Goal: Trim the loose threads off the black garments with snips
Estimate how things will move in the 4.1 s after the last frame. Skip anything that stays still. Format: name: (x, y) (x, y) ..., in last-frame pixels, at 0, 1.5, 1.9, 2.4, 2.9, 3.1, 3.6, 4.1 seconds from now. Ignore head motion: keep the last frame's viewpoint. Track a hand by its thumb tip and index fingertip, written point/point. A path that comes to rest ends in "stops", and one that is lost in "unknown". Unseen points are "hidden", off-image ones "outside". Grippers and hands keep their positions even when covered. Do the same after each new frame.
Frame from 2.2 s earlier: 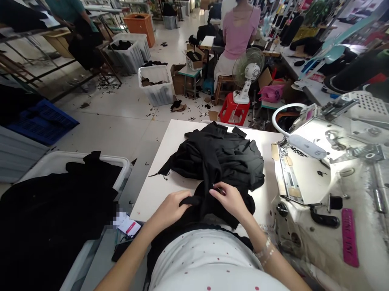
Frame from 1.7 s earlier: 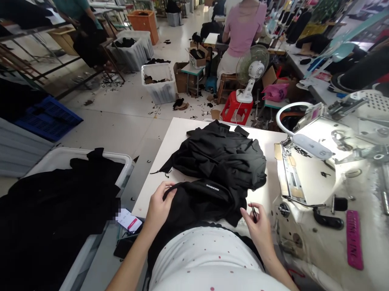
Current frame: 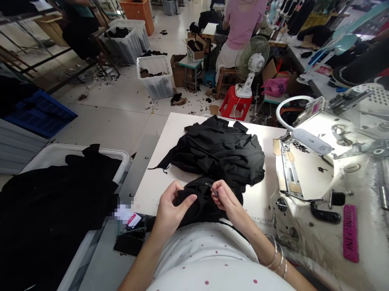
small metal thread snips: (215, 192) (208, 198) (206, 199) (227, 182) (216, 161) (214, 175) (246, 198) (217, 202)
black garment: (202, 202) (201, 201) (202, 201) (138, 206) (49, 212) stops
black garment: hidden hidden hidden hidden (211, 161) (204, 168) (205, 193) (194, 205)
left hand: (194, 194)/(180, 200) (197, 198)/(186, 205) (199, 199)/(187, 206) unknown
right hand: (217, 187)/(211, 195) (210, 198)/(213, 205) (207, 197)/(211, 204) (229, 175)/(224, 183) (210, 164)/(213, 161) (205, 178)/(212, 182) (232, 196)/(234, 197) (201, 206)/(206, 207)

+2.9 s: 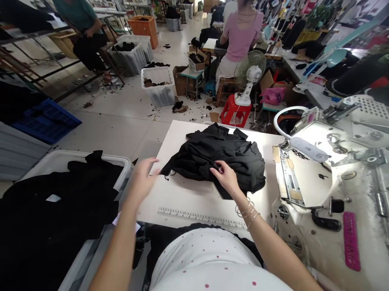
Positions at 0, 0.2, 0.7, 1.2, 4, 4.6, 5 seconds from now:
small metal thread snips: (218, 167) (215, 182) (248, 206) (219, 209) (220, 162) (226, 216) (211, 195)
black garment: (213, 167) (205, 174) (207, 200) (196, 212) (62, 218) stops
black garment: hidden hidden hidden hidden (221, 165) (211, 200) (211, 197)
left hand: (175, 169)/(172, 161) (191, 178)/(194, 171) (186, 198)/(182, 205) (194, 199)/(198, 201) unknown
right hand: (212, 170)/(215, 168) (206, 185)/(214, 189) (234, 203)/(236, 204) (203, 213)/(208, 214) (217, 165)/(219, 154) (219, 217)/(219, 216) (208, 195)/(209, 198)

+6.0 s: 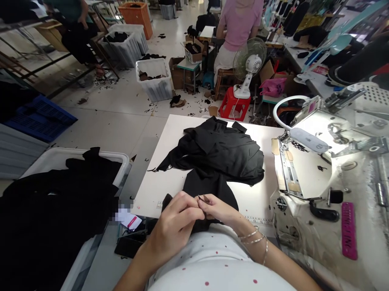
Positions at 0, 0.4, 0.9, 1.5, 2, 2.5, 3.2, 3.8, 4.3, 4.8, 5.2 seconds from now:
small metal thread snips: (202, 200) (220, 198) (218, 204) (224, 203) (214, 205) (212, 207) (210, 202) (209, 204) (225, 182) (220, 162) (226, 187)
black garment: (208, 192) (200, 200) (200, 205) (196, 204) (197, 203) (198, 202) (198, 202) (196, 205) (134, 209) (51, 215) (51, 215)
left hand: (193, 212)/(203, 225) (197, 212)/(199, 210) (189, 201)/(190, 207) (193, 195)/(177, 197) (193, 198)/(176, 202) (198, 203)/(188, 206) (195, 201)/(184, 204) (192, 201)/(175, 204) unknown
right hand: (195, 203)/(195, 214) (202, 205)/(203, 206) (199, 216)/(196, 217) (208, 204)/(198, 193) (211, 212)/(210, 211) (208, 211)/(209, 212) (209, 207)/(210, 211) (208, 207)/(209, 212) (225, 185)/(222, 187) (218, 168)/(221, 159) (218, 191)/(221, 192)

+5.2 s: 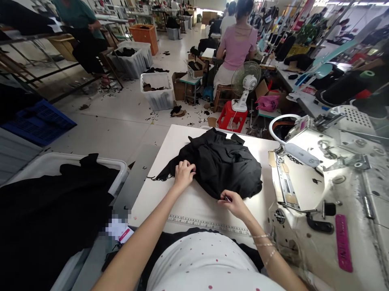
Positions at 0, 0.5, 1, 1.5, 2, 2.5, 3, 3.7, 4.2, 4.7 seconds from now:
small metal thread snips: (227, 198) (211, 192) (240, 218) (205, 185) (219, 200) (223, 199) (223, 203) (213, 210) stops
black garment: (218, 176) (220, 203) (210, 200) (206, 203) (206, 201) (207, 202) stops
left hand: (194, 173)/(196, 171) (201, 209)/(205, 215) (198, 210)/(196, 213) (195, 187)/(196, 187) (200, 198)/(193, 197) (208, 201)/(194, 199) (202, 204)/(189, 204) (203, 208)/(190, 209) (201, 210)/(190, 211) (203, 211)/(192, 213)
right hand: (218, 202)/(221, 203) (203, 194)/(208, 197) (232, 211)/(238, 218) (204, 185)/(201, 190) (206, 202)/(200, 192) (207, 199)/(202, 189) (219, 205)/(219, 205) (212, 211)/(212, 214) (215, 208)/(217, 212) (211, 209)/(213, 214)

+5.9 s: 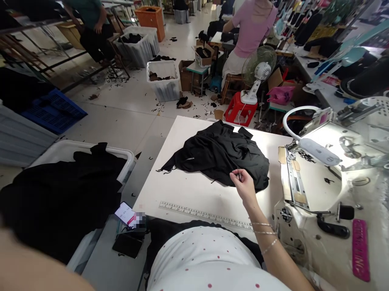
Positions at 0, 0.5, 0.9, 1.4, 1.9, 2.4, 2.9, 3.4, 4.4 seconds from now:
small metal thread snips: (238, 175) (233, 177) (264, 224) (211, 186) (220, 197) (229, 197) (233, 199) (232, 199) (220, 199)
black garment: (210, 160) (210, 163) (219, 184) (214, 200) (223, 205) (221, 206) (220, 203) (218, 206) (214, 203)
right hand: (231, 171)/(233, 173) (227, 174)/(229, 174) (251, 212)/(251, 214) (207, 185)/(205, 188) (207, 202)/(207, 200) (216, 201)/(211, 185) (215, 204)/(213, 198) (216, 203)/(210, 188) (223, 200)/(221, 205)

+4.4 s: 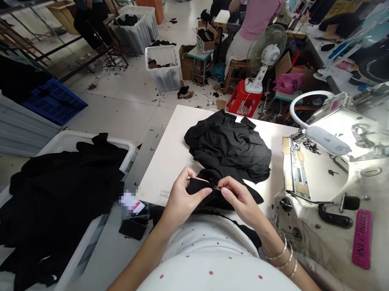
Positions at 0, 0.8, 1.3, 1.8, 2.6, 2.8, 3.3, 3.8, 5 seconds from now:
small metal thread snips: (219, 188) (219, 189) (235, 177) (236, 159) (292, 165) (244, 168) (218, 183) (215, 182) (236, 171)
black garment: (213, 192) (214, 193) (204, 193) (64, 183) stops
black garment: hidden hidden hidden (232, 149) (213, 185) (215, 182) stops
left hand: (210, 188)/(193, 185) (211, 189)/(196, 184) (189, 191)/(179, 188) unknown
right hand: (221, 189)/(220, 194) (219, 187)/(219, 194) (236, 172)/(231, 177) (232, 160)/(235, 155) (283, 152)/(282, 154) (236, 162)/(239, 159) (219, 184)/(218, 184) (204, 186)/(204, 178) (218, 175)/(216, 160)

